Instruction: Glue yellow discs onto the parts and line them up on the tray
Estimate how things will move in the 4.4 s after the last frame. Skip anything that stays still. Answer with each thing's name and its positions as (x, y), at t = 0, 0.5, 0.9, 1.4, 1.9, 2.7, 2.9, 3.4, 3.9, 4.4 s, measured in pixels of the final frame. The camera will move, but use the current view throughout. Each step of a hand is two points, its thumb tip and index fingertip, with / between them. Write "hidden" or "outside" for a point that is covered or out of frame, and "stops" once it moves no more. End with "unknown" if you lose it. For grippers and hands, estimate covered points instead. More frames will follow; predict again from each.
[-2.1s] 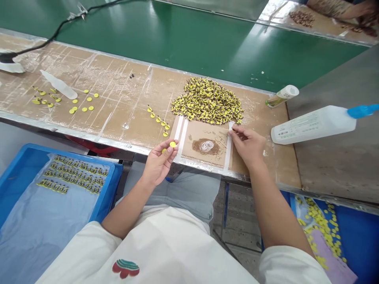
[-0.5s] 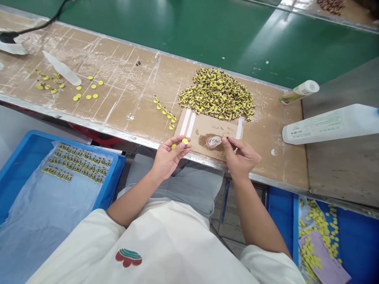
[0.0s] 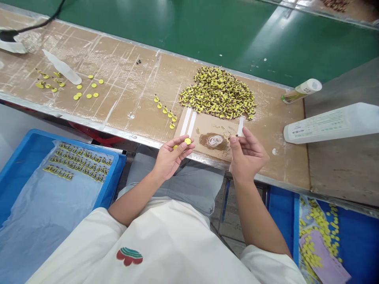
yellow disc: (188, 141) (195, 148) (195, 148) (194, 149) (187, 147) (176, 142) (171, 138) (164, 137) (167, 132) (174, 112)
yellow disc: (175, 147) hidden hidden hidden hidden hidden hidden hidden (162, 152) (154, 149)
small yellow and brown figurine: (232, 136) (201, 147) (200, 147) (196, 148) (189, 147) (177, 141) (173, 138) (166, 137) (168, 130) (174, 108)
left hand: (187, 144)/(188, 137) (194, 150)/(197, 142) (193, 150)/(197, 143) (192, 150)/(195, 144) (187, 150)/(189, 143) (176, 145)/(177, 139) (172, 142)/(173, 136) (166, 142)/(166, 135) (161, 137)/(167, 132) (149, 139)/(158, 130)
right hand: (231, 139)/(243, 130) (206, 148)/(211, 143) (203, 148)/(209, 144) (201, 152)/(206, 146) (193, 149)/(197, 144) (180, 143)/(184, 138) (176, 140)/(180, 134) (170, 138)/(173, 133) (172, 132)/(177, 128) (178, 106)/(178, 105)

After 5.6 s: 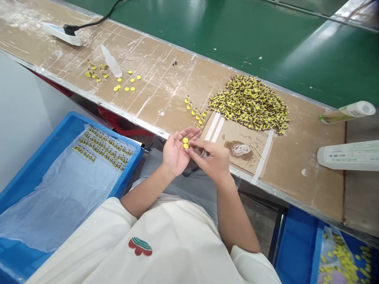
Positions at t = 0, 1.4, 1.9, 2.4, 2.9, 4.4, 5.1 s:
yellow disc: (186, 146) (216, 153) (209, 144) (208, 142) (209, 143) (214, 144) (216, 145)
small yellow and brown figurine: hidden hidden hidden hidden (255, 122) (260, 139) (269, 142)
left hand: (180, 132)/(194, 129) (216, 154)/(220, 150) (208, 146)/(210, 140) (207, 144)/(208, 137) (209, 145)/(209, 139) (213, 147)/(216, 139) (215, 149)/(217, 141)
right hand: (190, 152)/(189, 145) (220, 156)/(225, 151) (234, 125)/(237, 118) (232, 113)/(230, 113) (259, 115)/(256, 119) (265, 141)/(263, 138) (275, 144)/(279, 138)

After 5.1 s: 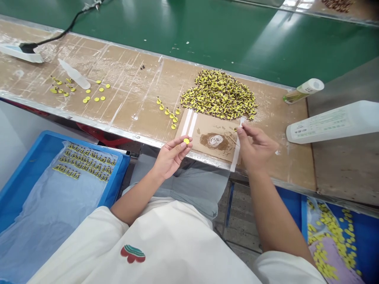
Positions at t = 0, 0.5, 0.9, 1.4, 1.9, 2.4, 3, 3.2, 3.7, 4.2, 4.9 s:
yellow disc: (187, 141) (186, 142) (186, 142) (186, 141) (186, 141) (190, 145) (191, 147) (192, 147) (191, 147) (187, 147) (179, 144)
small yellow and brown figurine: (236, 129) (224, 137) (222, 137) (225, 136) (224, 136) (215, 144) (196, 146) (196, 146) (194, 147) (189, 147) (181, 144)
left hand: (186, 145)/(188, 137) (185, 144)/(187, 138) (185, 145)/(187, 138) (184, 144)/(186, 138) (184, 145)/(186, 138) (188, 147)/(190, 140) (190, 149)/(193, 142) (190, 149)/(193, 142) (189, 149)/(191, 143) (187, 149)/(189, 143) (179, 148)/(181, 142)
right hand: (240, 131)/(244, 124) (226, 141)/(230, 137) (223, 141)/(226, 138) (226, 141)/(229, 136) (224, 140)/(227, 137) (221, 143)/(226, 141) (200, 147)/(204, 143) (200, 147)/(205, 143) (198, 150)/(202, 146) (193, 148)/(197, 146) (184, 146)/(187, 144)

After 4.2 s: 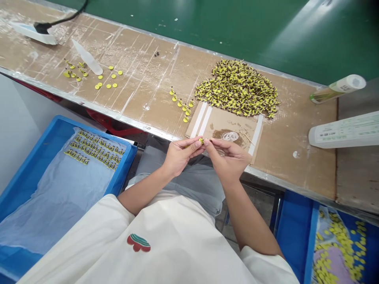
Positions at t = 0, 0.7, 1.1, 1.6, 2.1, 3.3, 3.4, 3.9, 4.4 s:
yellow disc: (201, 141) (193, 138) (187, 137) (186, 139) (182, 135) (182, 122) (182, 124) hidden hidden
small yellow and brown figurine: (203, 141) (194, 138) (189, 137) (187, 139) (183, 133) (184, 120) (183, 121) hidden hidden
left hand: (201, 143)/(203, 138) (193, 142)/(194, 135) (188, 140)/(189, 134) (187, 143)/(188, 136) (182, 138)/(184, 132) (154, 126)/(168, 125) (150, 125)/(164, 123) (152, 127)/(165, 123) (160, 130)/(174, 125)
right hand: (207, 143)/(211, 141) (198, 140)/(201, 138) (192, 138)/(195, 138) (191, 140)/(193, 138) (187, 134)/(190, 131) (186, 123)/(190, 119) (185, 125)/(187, 120) (183, 126)/(186, 121) (176, 143)/(179, 135)

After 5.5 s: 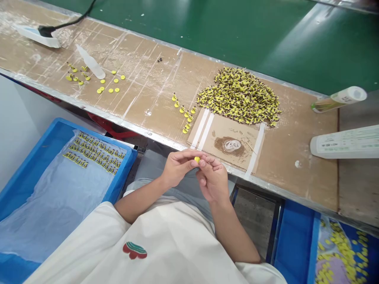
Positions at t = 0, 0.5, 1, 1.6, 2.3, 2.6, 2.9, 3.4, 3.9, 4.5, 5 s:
yellow disc: (197, 160) (194, 146) (196, 145) (198, 146) (211, 149) (211, 150) (211, 149) (210, 149) (210, 149) (212, 150) (215, 153)
small yellow and brown figurine: hidden hidden (270, 126) (277, 129) (247, 143) (243, 142) (243, 142) (248, 143) (243, 143) (249, 142) (225, 155)
left hand: (198, 162)/(200, 155) (195, 149)/(194, 141) (197, 149)/(195, 141) (198, 149)/(197, 141) (212, 152)/(210, 145) (211, 153)/(211, 146) (211, 152)/(211, 145) (210, 152)/(209, 145) (209, 152)/(209, 145) (211, 152)/(212, 146) (213, 153)/(217, 149)
right hand: (200, 162)/(203, 163) (275, 132)/(285, 128) (270, 128)/(280, 124) (278, 132)/(282, 129) (248, 146)/(253, 141) (245, 146)/(249, 143) (246, 146)/(249, 142) (248, 146)/(252, 141) (244, 146)/(247, 141) (254, 144)/(258, 142) (230, 157)/(237, 153)

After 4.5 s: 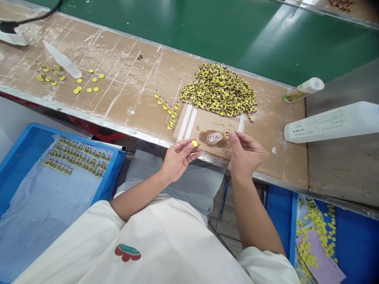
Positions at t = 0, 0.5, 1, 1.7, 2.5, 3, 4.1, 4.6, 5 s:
yellow disc: (194, 144) (196, 146) (196, 147) (196, 147) (193, 149) (194, 149) (191, 140) (197, 119) (149, 138)
small yellow and brown figurine: (227, 133) (205, 146) (201, 146) (199, 146) (195, 148) (196, 149) (193, 140) (199, 120) (152, 137)
left hand: (192, 145)/(194, 140) (194, 146)/(198, 142) (194, 147)/(199, 144) (193, 148)/(198, 144) (191, 148)/(195, 145) (195, 155)/(197, 144) (188, 148)/(193, 135) (195, 124)/(197, 112) (147, 146)/(144, 134)
right hand: (232, 134)/(236, 133) (209, 148)/(215, 144) (206, 149)/(211, 144) (203, 151)/(208, 145) (199, 152)/(202, 148) (201, 152)/(205, 146) (196, 139)/(199, 137) (202, 120)/(205, 120) (154, 135)/(160, 132)

